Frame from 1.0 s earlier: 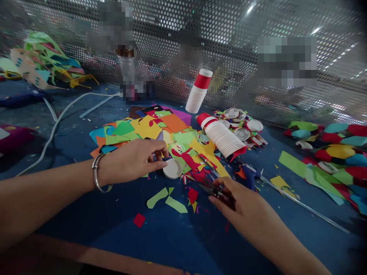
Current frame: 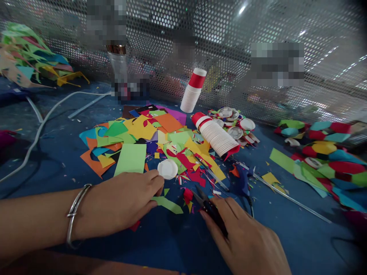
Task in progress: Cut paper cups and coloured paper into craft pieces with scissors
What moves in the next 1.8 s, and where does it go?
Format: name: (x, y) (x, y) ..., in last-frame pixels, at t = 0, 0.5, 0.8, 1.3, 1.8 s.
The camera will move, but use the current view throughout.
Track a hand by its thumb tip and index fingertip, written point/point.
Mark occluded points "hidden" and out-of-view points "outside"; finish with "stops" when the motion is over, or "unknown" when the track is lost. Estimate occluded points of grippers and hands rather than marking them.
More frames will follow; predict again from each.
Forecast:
dark-handled scissors: (211, 211) (212, 209) (212, 209) (214, 209) (219, 211)
bent light green paper strip: (151, 197) (150, 196) (144, 193) (146, 204) hidden
left hand: (156, 200)/(155, 198) (148, 190)/(150, 193) (152, 173)/(149, 174) (137, 191)/(141, 197) (183, 268)/(182, 264)
right hand: (209, 212)/(211, 206) (210, 213)/(212, 202) (211, 213)/(214, 203) (215, 211)/(217, 206) (214, 174)/(214, 173)

